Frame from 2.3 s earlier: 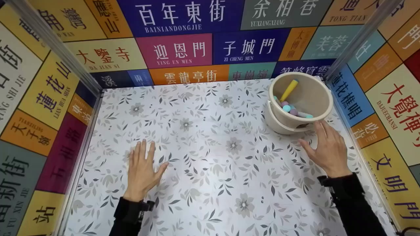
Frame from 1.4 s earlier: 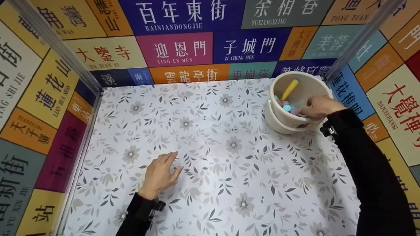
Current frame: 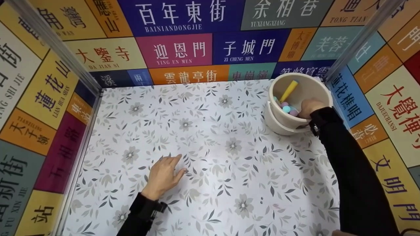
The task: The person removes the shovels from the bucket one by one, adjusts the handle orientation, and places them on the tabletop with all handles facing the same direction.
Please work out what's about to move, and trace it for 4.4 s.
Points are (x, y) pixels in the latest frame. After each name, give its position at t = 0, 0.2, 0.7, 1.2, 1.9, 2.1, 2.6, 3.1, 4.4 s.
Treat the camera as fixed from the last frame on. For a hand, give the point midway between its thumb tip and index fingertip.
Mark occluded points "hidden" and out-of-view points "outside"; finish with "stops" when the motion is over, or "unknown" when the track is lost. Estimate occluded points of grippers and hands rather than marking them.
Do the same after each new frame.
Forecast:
light blue toy shovel: hidden hidden hidden (306, 104) (301, 99) (290, 101) (257, 108) (228, 120) (211, 133)
left hand: (188, 158) (188, 158) (186, 159) (185, 159) (186, 152) (188, 147) (199, 134) (221, 132) (225, 132)
right hand: (307, 114) (307, 112) (310, 107) (321, 104) (322, 110) (314, 111) (283, 118) (251, 128) (231, 140)

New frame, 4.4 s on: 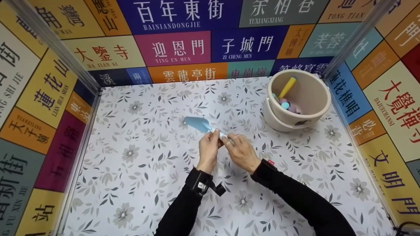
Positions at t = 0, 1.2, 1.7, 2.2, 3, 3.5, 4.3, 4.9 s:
light blue toy shovel: (210, 130) (188, 129) (162, 129) (144, 133) (122, 144) stops
left hand: (224, 129) (197, 133) (170, 134) (151, 137) (130, 151) (128, 154) (128, 144) (164, 136)
right hand: (230, 137) (262, 139) (280, 139) (286, 142) (287, 145) stops

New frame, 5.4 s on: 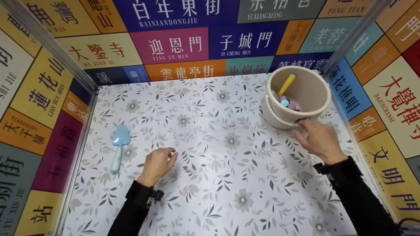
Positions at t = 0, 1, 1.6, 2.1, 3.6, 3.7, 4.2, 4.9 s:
purple shovel with pink handle: hidden hidden hidden (299, 106) (305, 110) (307, 109) (316, 97) (295, 100)
left hand: (180, 150) (194, 162) (195, 162) (194, 162) (193, 159) (193, 158) (190, 146) (194, 131)
right hand: (300, 125) (292, 101) (294, 104) (306, 97) (314, 105) (316, 104) (325, 95) (313, 105)

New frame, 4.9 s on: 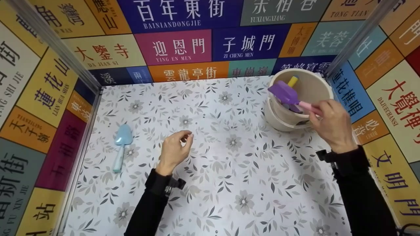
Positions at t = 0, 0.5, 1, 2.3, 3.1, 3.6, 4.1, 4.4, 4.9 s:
purple shovel with pink handle: (297, 102) (251, 124) (225, 141) (212, 140) (213, 142) (213, 140) (216, 124) (213, 128) (211, 131)
left hand: (196, 132) (208, 126) (210, 129) (202, 124) (205, 127) (206, 121) (206, 128) (220, 132) (223, 134)
right hand: (315, 107) (269, 127) (243, 141) (235, 151) (233, 157) (234, 155) (233, 143) (230, 144) (226, 147)

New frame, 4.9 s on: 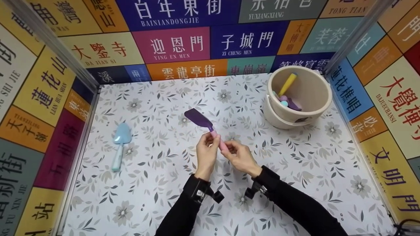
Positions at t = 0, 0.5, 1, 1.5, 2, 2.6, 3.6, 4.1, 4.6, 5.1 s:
purple shovel with pink handle: (210, 128) (210, 127) (195, 122) (167, 124) (151, 134) (149, 138) stops
left hand: (222, 131) (221, 130) (204, 125) (173, 128) (157, 139) (154, 141) (154, 142) (153, 143) (156, 134) (180, 144)
right hand: (226, 145) (225, 145) (242, 142) (265, 148) (271, 153) (273, 155) (274, 154) (275, 152) (275, 151) (276, 149)

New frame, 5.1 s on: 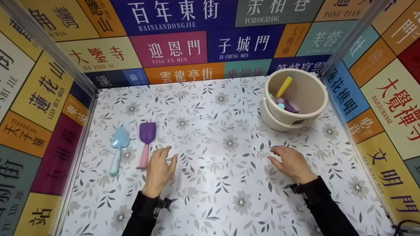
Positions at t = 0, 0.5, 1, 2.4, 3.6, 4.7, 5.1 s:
green shovel with yellow handle: (282, 90) (282, 90) (282, 90) (279, 94) (280, 96) (305, 90) (308, 101)
left hand: (178, 148) (183, 159) (187, 159) (225, 158) (225, 160) (197, 149) (193, 151)
right hand: (274, 151) (280, 143) (299, 105) (288, 88) (286, 89) (328, 90) (329, 105)

